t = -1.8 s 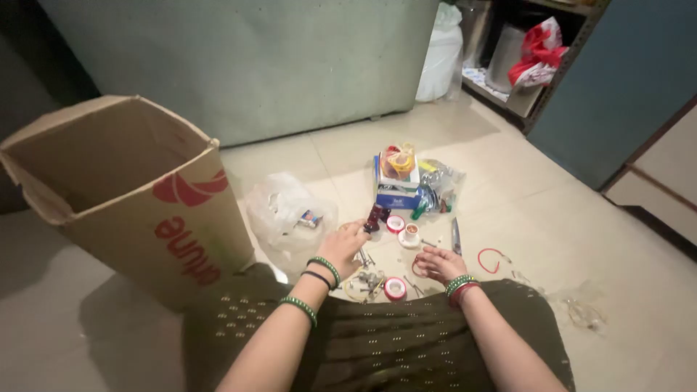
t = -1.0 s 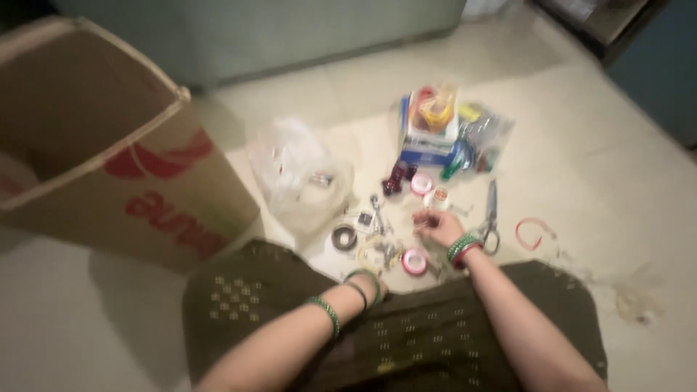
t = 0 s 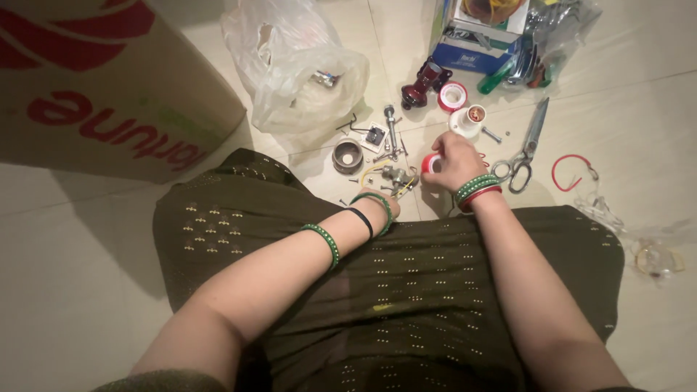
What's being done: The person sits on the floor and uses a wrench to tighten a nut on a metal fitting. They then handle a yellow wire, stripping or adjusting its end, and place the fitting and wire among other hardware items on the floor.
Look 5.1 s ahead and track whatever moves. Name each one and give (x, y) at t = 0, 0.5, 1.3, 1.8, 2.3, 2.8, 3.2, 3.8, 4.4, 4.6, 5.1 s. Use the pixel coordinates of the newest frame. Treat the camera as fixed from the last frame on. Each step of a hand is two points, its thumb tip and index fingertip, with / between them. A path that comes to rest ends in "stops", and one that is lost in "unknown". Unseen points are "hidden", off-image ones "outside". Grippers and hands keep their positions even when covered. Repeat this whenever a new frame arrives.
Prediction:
red and white tape roll: (432, 164) (413, 168) (319, 84) (307, 98) stops
left hand: (378, 224)/(381, 214) (415, 160)/(401, 157) (324, 94)/(306, 87) (357, 106)/(356, 96) (371, 173)/(378, 171) (368, 192)/(370, 189) (370, 193)/(372, 189) (398, 151)/(402, 161) (392, 151)/(395, 150) (392, 153)/(395, 152) (390, 147)/(396, 152)
right hand: (427, 175)/(439, 148) (411, 180)/(411, 144) (424, 166)/(424, 151) (423, 169)/(423, 154) (409, 186)/(416, 178) (423, 176)/(431, 173) (411, 188)/(425, 183) (414, 162)/(413, 160) (423, 177)/(425, 175) (420, 179)/(423, 178) (409, 170)/(411, 170)

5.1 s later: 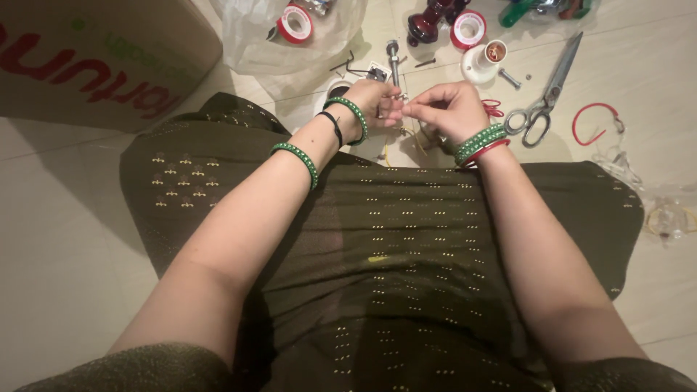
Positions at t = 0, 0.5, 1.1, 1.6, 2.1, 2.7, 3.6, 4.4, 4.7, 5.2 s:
left hand: (391, 85)/(398, 91) (391, 84)/(394, 89) (396, 86)/(398, 95) (395, 87)/(399, 95) (396, 86)/(397, 99) (393, 86)/(396, 93) (373, 60)/(389, 83) (391, 80)/(393, 89) stops
right hand: (411, 110)/(413, 110) (412, 130)/(409, 128) (426, 92)/(427, 87) (425, 121)/(429, 119) (417, 117)/(423, 116) (409, 121)/(395, 101) (412, 111)/(401, 107) (410, 114)/(407, 113) (413, 113)/(408, 106) (415, 125)/(415, 117)

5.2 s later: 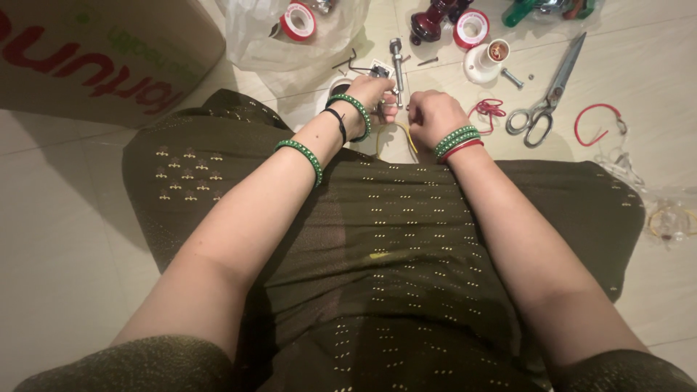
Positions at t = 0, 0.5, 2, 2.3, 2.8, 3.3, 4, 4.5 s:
right hand: (416, 124)/(416, 116) (410, 91)/(416, 84) (405, 106)/(397, 87) (411, 117)/(404, 115) (416, 116)/(415, 109) (416, 89)/(411, 83) (403, 116)/(399, 112) (406, 90)/(409, 82)

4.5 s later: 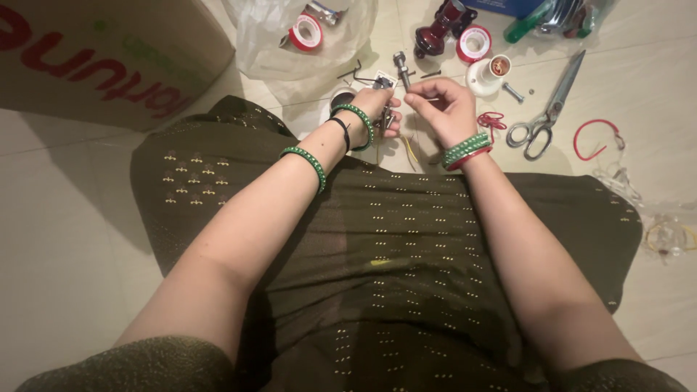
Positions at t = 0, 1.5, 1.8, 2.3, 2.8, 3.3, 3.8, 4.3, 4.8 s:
long steel bolt with nut: (403, 70) (403, 70) (407, 72) (415, 102) (420, 95) (403, 107) (401, 97) stops
handful of screws and nails: (387, 118) (384, 142) (384, 138) (385, 138) (384, 116) (387, 126) (386, 117) stops
left hand: (391, 91)/(397, 104) (400, 124)/(397, 135) (398, 124)/(397, 131) (400, 122)/(399, 129) (389, 77)/(398, 105) (403, 101)/(404, 121) (396, 100)/(399, 110) (393, 91)/(395, 107) (390, 84)/(399, 105)
right hand: (411, 101)/(414, 94) (409, 113)/(406, 89) (409, 121)/(410, 93) (417, 120)/(427, 112) (447, 88)/(435, 89) (413, 103)/(405, 97) (412, 118)/(410, 107) (414, 119)/(420, 115) (396, 113)/(398, 106)

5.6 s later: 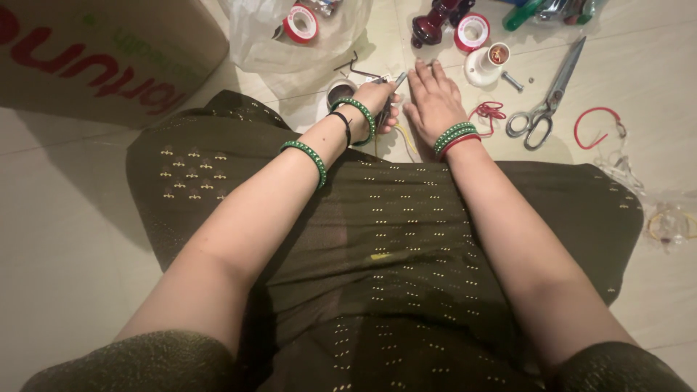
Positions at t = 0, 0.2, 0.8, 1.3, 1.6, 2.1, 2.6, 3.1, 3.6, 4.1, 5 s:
left hand: (393, 84)/(396, 101) (393, 84)/(395, 101) (395, 83)/(396, 100) (389, 69)/(399, 98) (389, 70)/(399, 97) (391, 75)/(398, 96) (387, 73)/(393, 92) (389, 74)/(394, 91) (390, 75)/(393, 91) (390, 77)/(393, 93) (393, 88)/(393, 97)
right hand: (407, 107)/(412, 70) (422, 95)/(417, 81) (430, 101)/(431, 95) (402, 106)/(397, 91) (405, 106)/(394, 92) (413, 94)/(406, 85) (409, 114)/(405, 112) (409, 105)/(403, 86) (408, 108)/(402, 86) (410, 110)/(400, 89) (407, 112)/(401, 92)

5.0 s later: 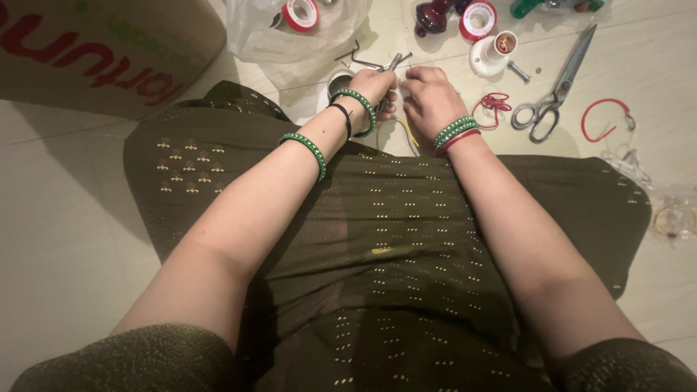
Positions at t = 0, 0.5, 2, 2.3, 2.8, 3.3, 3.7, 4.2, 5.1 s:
long steel bolt with nut: (392, 68) (394, 66) (397, 69) (398, 69) (397, 64) (424, 52) (442, 86) (442, 83) (641, 53)
handful of screws and nails: (384, 100) (386, 101) (389, 104) (390, 105) (388, 101) (413, 90) (422, 94) (431, 98) (606, 72)
left hand: (394, 80)/(394, 89) (395, 80)/(397, 87) (400, 83)/(399, 94) (404, 83)/(401, 94) (396, 72)/(400, 87) (419, 64)/(415, 62) (430, 94)/(429, 82) (427, 77)/(437, 72) (414, 73)/(426, 61)
right hand: (408, 104)/(403, 84) (402, 106)/(398, 94) (405, 108)/(400, 94) (405, 108)/(403, 94) (399, 92)/(395, 94) (419, 75)/(400, 74) (421, 75)/(404, 70) (429, 66)/(411, 63) (642, 49)/(625, 46)

